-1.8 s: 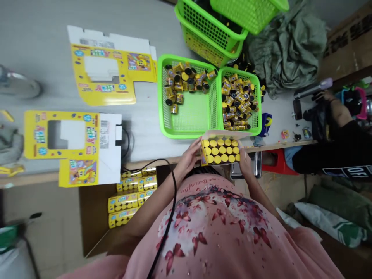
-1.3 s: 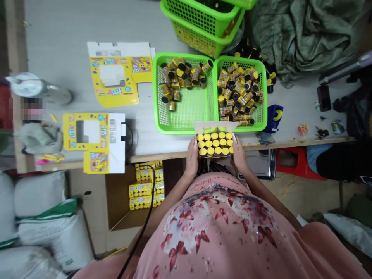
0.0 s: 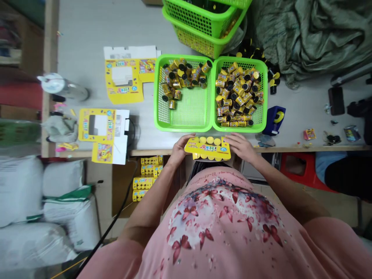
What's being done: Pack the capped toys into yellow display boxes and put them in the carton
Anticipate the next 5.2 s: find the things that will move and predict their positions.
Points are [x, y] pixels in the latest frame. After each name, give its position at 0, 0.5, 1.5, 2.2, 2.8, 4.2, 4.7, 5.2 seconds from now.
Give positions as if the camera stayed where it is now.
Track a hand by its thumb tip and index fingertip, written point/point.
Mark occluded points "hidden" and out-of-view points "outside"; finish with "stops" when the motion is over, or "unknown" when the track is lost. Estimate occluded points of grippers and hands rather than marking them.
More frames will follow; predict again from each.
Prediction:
left hand: [196, 148]/[194, 139] [199, 156]/[202, 142] [200, 153]/[203, 139] [200, 154]/[203, 139] [199, 154]/[203, 138] [200, 159]/[204, 144] [201, 155]/[206, 144] [199, 153]/[206, 142]
right hand: [229, 146]/[221, 141] [236, 144]/[223, 138] [223, 152]/[216, 145] [224, 152]/[216, 145] [224, 153]/[216, 144] [226, 158]/[216, 152] [227, 154]/[217, 146] [227, 151]/[217, 144]

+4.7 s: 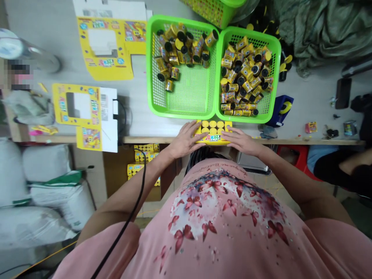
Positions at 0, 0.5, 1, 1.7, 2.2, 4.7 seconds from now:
left hand: [202, 145]/[207, 134] [200, 142]/[207, 132] [202, 147]/[209, 134] [202, 145]/[207, 132] [199, 146]/[208, 138] [193, 152]/[205, 145]
right hand: [229, 145]/[219, 136] [229, 142]/[219, 134] [228, 147]/[219, 138] [228, 144]/[219, 138] [226, 145]/[214, 141] [228, 149]/[217, 144]

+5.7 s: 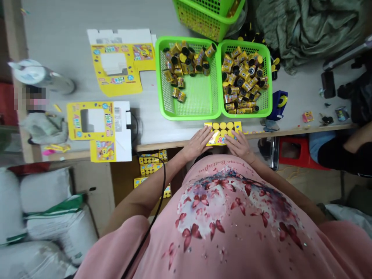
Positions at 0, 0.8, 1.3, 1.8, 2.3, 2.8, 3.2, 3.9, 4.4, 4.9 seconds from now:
yellow display box filled with capped toys: [223, 133] [224, 129] [221, 127] [222, 126] [222, 126] [222, 126] [222, 128] [221, 128] [222, 130] [204, 165]
left hand: [211, 147]/[214, 132] [210, 143]/[215, 131] [245, 144]/[254, 137] [268, 118]/[268, 114] [266, 118]/[267, 114] [237, 149]/[241, 144] [219, 140]/[221, 130] [222, 140]/[224, 135] [209, 135]/[204, 129] [188, 177]/[183, 161]
right hand: [228, 147]/[220, 142] [217, 143]/[208, 140] [278, 121]/[274, 120] [274, 113]/[274, 114] [272, 119]/[270, 122] [251, 144]/[248, 139] [225, 142]/[231, 126] [228, 142]/[234, 132] [234, 123]/[229, 126] [209, 169]/[205, 147]

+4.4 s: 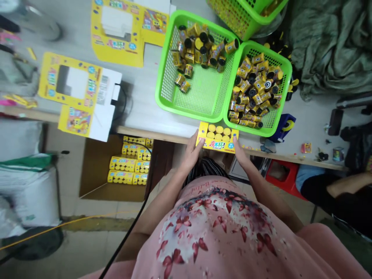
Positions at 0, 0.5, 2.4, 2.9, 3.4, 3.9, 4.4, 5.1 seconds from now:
yellow display box filled with capped toys: [218, 138] [192, 169] hidden [121, 153] stops
empty yellow display box blank: [123, 25] [123, 25] [123, 25] [123, 25] [123, 25] [123, 25] [116, 24] outside
left hand: [202, 140]/[200, 132] [166, 178]/[167, 158] [155, 185]/[156, 182] [170, 184]/[174, 182] [183, 142]/[187, 139] [131, 79]/[129, 69] [149, 67]/[141, 60] [105, 60]/[112, 59]
right hand: [233, 135]/[227, 135] [191, 176]/[195, 150] unknown

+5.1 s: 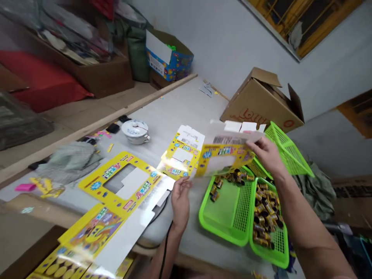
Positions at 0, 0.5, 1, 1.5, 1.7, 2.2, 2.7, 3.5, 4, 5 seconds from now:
empty yellow display box blank: [227, 153] outside outside outside outside outside outside outside outside outside
left hand: [188, 181]/[188, 177] outside outside outside [215, 270]/[215, 276] [215, 253]/[216, 259] [218, 269]/[222, 255] outside/[225, 250] outside/[232, 263] [232, 260]/[228, 241]
right hand: [244, 142]/[242, 138] outside outside outside outside outside outside outside/[260, 270] outside [239, 268]/[233, 261]

